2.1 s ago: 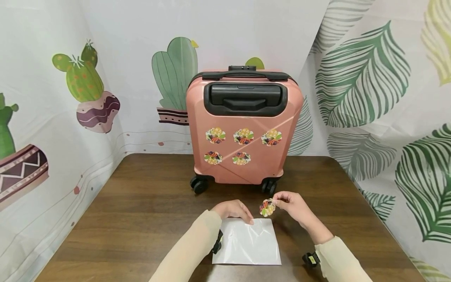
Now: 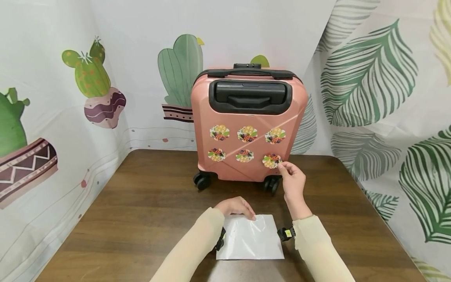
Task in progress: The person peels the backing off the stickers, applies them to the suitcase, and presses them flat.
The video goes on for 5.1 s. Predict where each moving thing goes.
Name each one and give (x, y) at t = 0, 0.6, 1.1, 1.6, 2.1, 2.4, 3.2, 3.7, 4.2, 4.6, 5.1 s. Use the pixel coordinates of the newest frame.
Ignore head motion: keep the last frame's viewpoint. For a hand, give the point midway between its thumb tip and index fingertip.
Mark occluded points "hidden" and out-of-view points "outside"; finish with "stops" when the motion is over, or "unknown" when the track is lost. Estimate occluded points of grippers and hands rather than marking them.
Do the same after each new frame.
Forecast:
left hand: (255, 220) (256, 220) (256, 220) (255, 220) (256, 220) (255, 220) (255, 220) (256, 220) (258, 219) (257, 219) (237, 215)
right hand: (280, 164) (279, 163) (280, 163) (278, 163) (278, 162) (277, 161) (278, 160) (277, 170) (265, 209) (266, 218) (265, 214)

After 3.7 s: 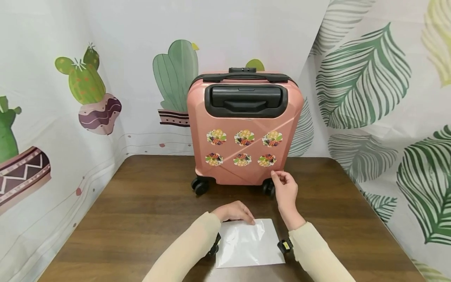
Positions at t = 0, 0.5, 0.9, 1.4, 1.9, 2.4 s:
white glossy backing sheet: (249, 243) (249, 243) (246, 242) (245, 236) (240, 228) (237, 224)
left hand: (255, 225) (257, 224) (256, 223) (236, 220) (221, 213) (216, 210)
right hand: (275, 173) (263, 213) (265, 222) (264, 218) (262, 213) (261, 209)

